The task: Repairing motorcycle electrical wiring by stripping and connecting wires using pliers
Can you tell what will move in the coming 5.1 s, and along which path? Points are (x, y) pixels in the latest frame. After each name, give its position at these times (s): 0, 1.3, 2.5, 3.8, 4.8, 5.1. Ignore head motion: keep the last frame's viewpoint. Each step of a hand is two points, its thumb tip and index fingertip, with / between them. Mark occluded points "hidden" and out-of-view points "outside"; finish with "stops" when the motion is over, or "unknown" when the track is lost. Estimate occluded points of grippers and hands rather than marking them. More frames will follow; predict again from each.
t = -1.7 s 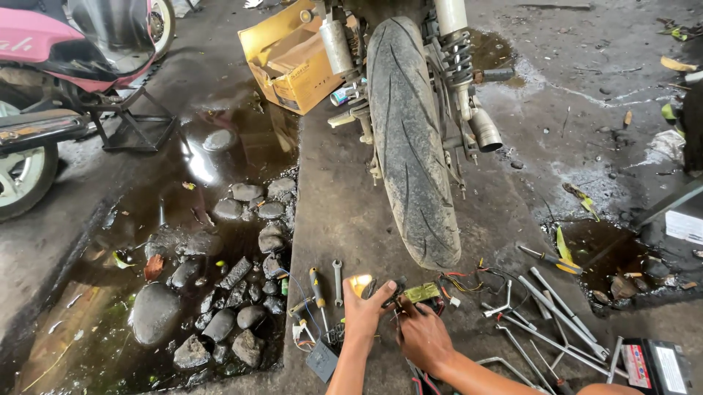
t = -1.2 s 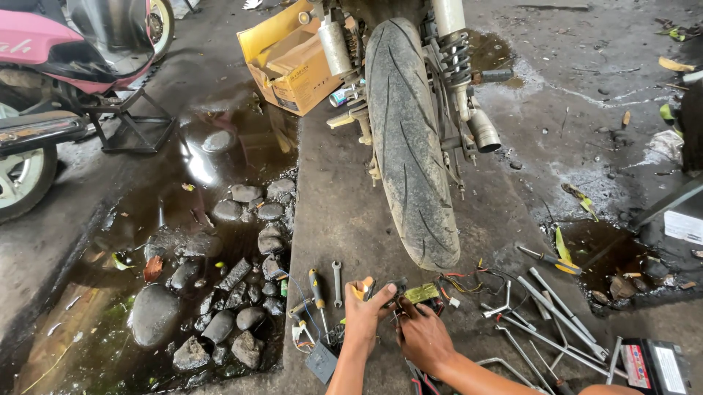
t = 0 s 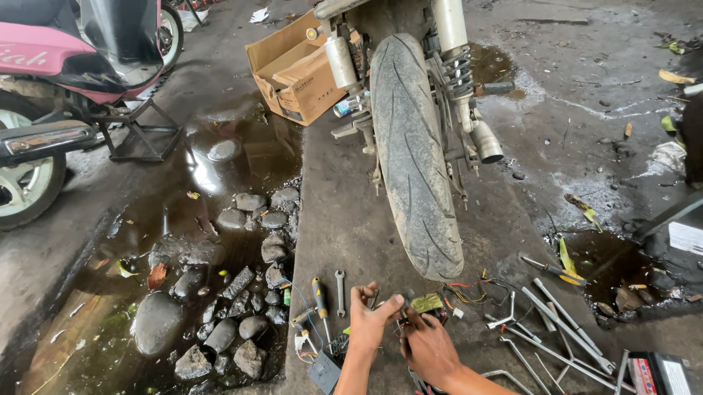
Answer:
black wiring harness with bulb socket: (393, 311) (359, 352) (374, 374) (370, 367) (398, 347) (409, 343)
left hand: (399, 296)/(373, 297) (351, 310)/(351, 320) (365, 345)/(366, 337) (342, 353)/(346, 329) (408, 369)/(383, 337) (419, 378)/(404, 336)
right hand: (404, 341)/(406, 339) (418, 310)/(417, 313) (424, 319)/(421, 317) (423, 319)/(420, 323) (416, 290)/(401, 291) (410, 301)/(404, 307)

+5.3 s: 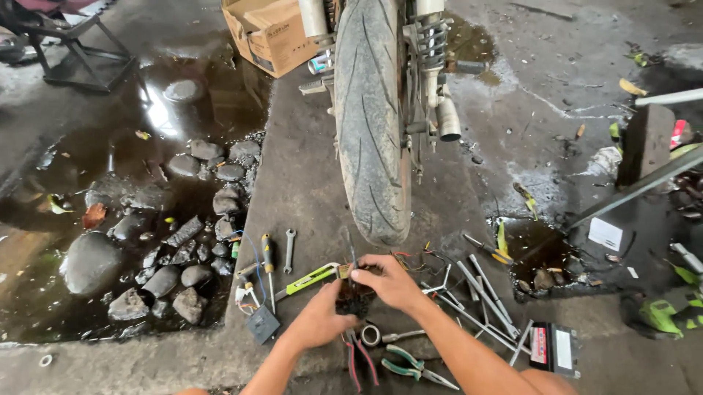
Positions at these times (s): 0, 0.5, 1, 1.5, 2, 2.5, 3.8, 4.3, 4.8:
black wiring harness with bulb socket: (351, 298) (340, 282) (333, 293) (342, 285) (342, 288) (339, 292) (342, 307) stops
left hand: (354, 320)/(354, 289) (327, 260)/(345, 255) (332, 272)/(340, 270) (353, 286)/(352, 270) (349, 268)/(354, 261) (346, 267)/(349, 261) (346, 293)/(345, 291) (340, 287)/(340, 281) (343, 289)/(346, 285)
right hand: (352, 272)/(352, 279) (347, 288)/(348, 285) (362, 262)/(351, 257) (354, 265)/(350, 260) (351, 277)/(350, 271) (364, 265)/(356, 255) (375, 290)/(372, 286) (374, 292)/(371, 290) (373, 294)/(371, 292)

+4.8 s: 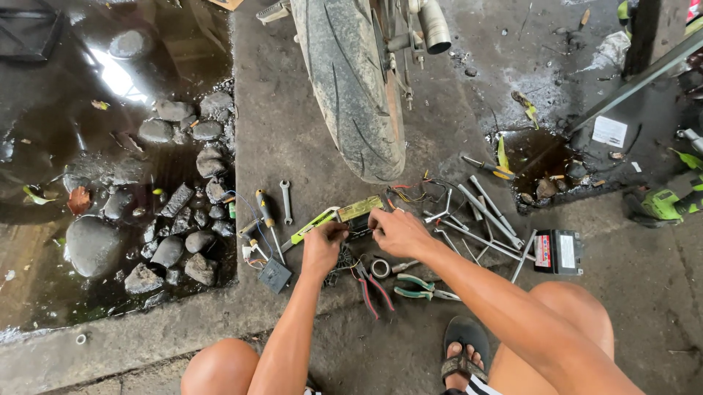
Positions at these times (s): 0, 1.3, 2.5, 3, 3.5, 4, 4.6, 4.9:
black wiring harness with bulb socket: (348, 250) (348, 251) (350, 245) (351, 236) (349, 248) (351, 240) (347, 249) (348, 249)
right hand: (377, 232)/(374, 230) (363, 238)/(358, 235) (370, 228)/(363, 225) (370, 230)/(365, 228) (368, 229)/(365, 228) (365, 228)/(364, 226) (366, 236)/(364, 234) (363, 236)/(363, 234)

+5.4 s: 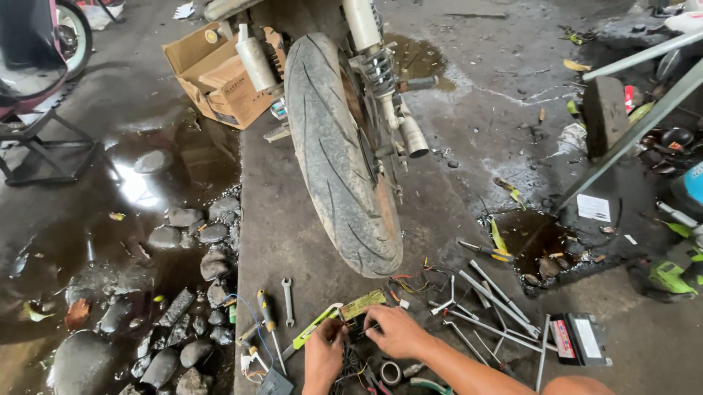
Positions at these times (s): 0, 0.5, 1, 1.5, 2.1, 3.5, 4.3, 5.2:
right hand: (368, 332)/(367, 330) (365, 326)/(365, 324) (364, 326)/(364, 324) (370, 316)/(369, 315) (368, 322)/(366, 320) (361, 320)/(360, 315) (359, 326)/(353, 317) (363, 317)/(359, 318)

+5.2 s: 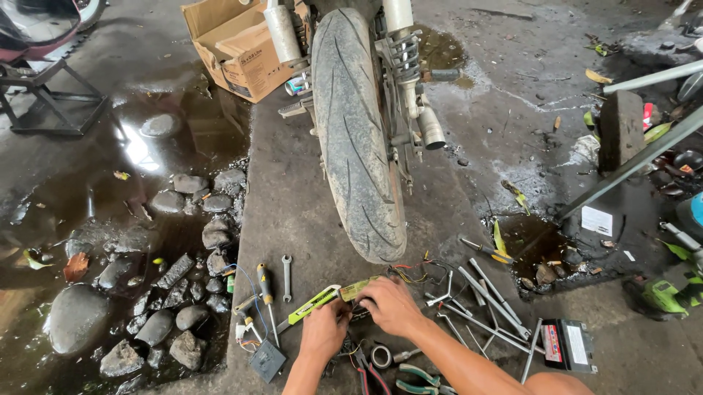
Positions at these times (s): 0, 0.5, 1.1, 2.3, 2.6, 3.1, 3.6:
black wiring harness with bulb socket: (354, 332) (355, 333) (356, 334) (355, 334) (355, 335) (354, 335) (337, 342)
left hand: (348, 316)/(349, 308) (349, 315)/(350, 311) (348, 314)/(348, 308) (347, 314)/(348, 311) (347, 314)/(348, 311) (348, 313)/(345, 315) (331, 308)/(340, 303)
right hand: (363, 302)/(358, 302) (366, 302)/(367, 301) (372, 310)/(370, 311) (369, 310)/(368, 309) (368, 311)/(366, 311) (373, 325)/(370, 323) (412, 327)/(411, 327)

